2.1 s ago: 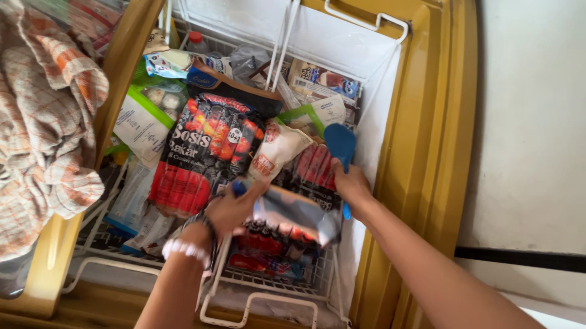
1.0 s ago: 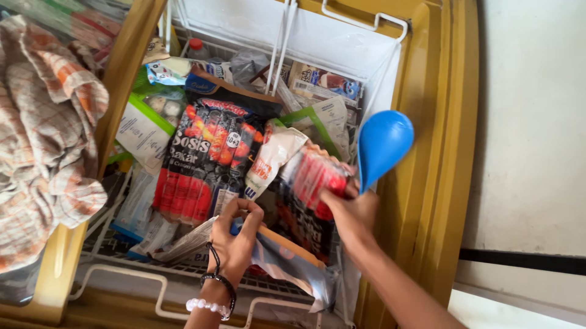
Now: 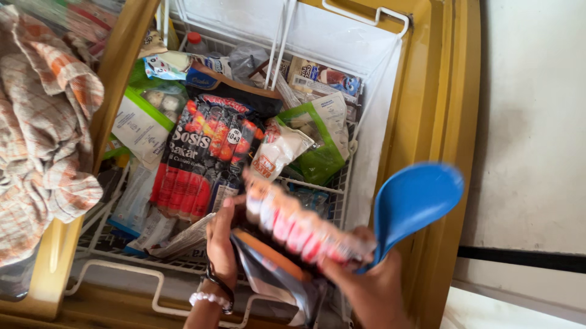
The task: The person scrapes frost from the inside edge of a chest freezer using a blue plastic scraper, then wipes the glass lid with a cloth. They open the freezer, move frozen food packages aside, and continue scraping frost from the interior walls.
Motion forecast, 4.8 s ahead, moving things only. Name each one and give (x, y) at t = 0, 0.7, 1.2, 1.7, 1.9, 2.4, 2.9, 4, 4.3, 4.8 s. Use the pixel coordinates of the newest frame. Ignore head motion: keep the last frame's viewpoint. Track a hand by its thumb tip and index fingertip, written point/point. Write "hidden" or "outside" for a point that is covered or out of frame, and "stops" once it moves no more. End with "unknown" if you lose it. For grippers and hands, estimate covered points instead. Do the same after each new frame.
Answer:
blue plastic scraper spoon: (401, 219) (412, 154) (373, 216) (353, 225) (348, 213) (352, 209) (360, 184) (365, 136) (351, 142) (371, 150)
black sausage pack with blue and orange top: (275, 276) (280, 273) (280, 274) (273, 271) (280, 257) (285, 237) (303, 210) (287, 186) stops
black and red sausage pack: (302, 233) (299, 197) (307, 216) (295, 228) (298, 211) (304, 188) (307, 159) (317, 137) stops
left hand: (224, 204)/(245, 201) (249, 202)/(259, 207) (227, 206)/(238, 206) (215, 199)/(229, 207) (237, 194)/(234, 203) (279, 196)/(269, 197) (304, 174)/(259, 168) (363, 157)/(334, 124) (357, 174)/(335, 139) (369, 170)/(358, 141)
right hand: (324, 261)/(340, 242) (332, 186)/(339, 174) (321, 255)/(326, 230) (308, 264)/(313, 252) (311, 238)/(317, 249) (334, 207)/(322, 227) (346, 192)/(334, 209) (372, 197)/(372, 195) (387, 193)/(387, 186) (388, 191)/(388, 186)

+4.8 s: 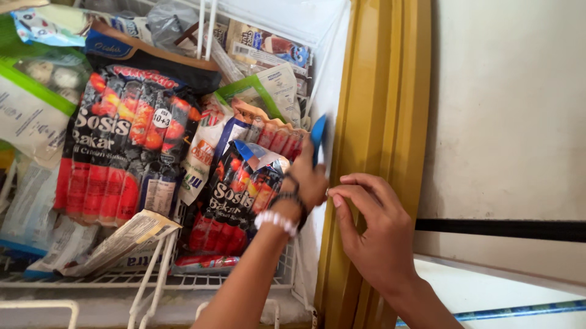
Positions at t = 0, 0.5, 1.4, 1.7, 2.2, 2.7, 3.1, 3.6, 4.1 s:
blue plastic scraper spoon: (318, 142) (313, 136) (316, 125) (314, 144) (313, 140) (315, 135) (315, 81) (306, 108) (303, 117)
left hand: (320, 165)/(303, 133) (314, 163)/(301, 132) (320, 154)/(303, 123) (318, 172)/(300, 136) (319, 168)/(300, 135) (318, 155)/(301, 128) (319, 103)/(306, 80) (313, 127)/(298, 105) (307, 132)/(287, 112)

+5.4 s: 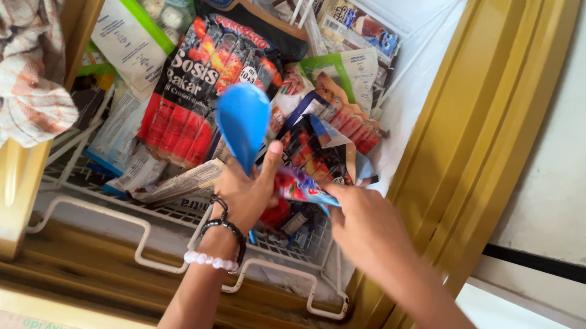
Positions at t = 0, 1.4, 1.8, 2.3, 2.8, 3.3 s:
blue plastic scraper spoon: (244, 142) (321, 62) (330, 86) (291, 93) (235, 80) (241, 88)
black sausage pack with blue and orange top: (311, 169) (311, 169) (311, 169) (311, 169) (289, 181) (291, 192)
black and red sausage pack: (339, 121) (339, 121) (339, 121) (339, 121) (319, 126) (311, 143)
blue, red and purple popsicle packet: (300, 186) (203, 133) (117, 134) stops
left hand: (279, 147)/(253, 166) (309, 98)/(283, 88) (314, 116)/(294, 100) (290, 121)/(270, 112) (239, 105)/(227, 110) (242, 116)/(233, 111)
right hand: (333, 214)/(321, 193) (252, 170)/(244, 160) (142, 141)/(153, 125) (282, 172)/(287, 150) (304, 173)/(323, 136) (302, 179)/(325, 141)

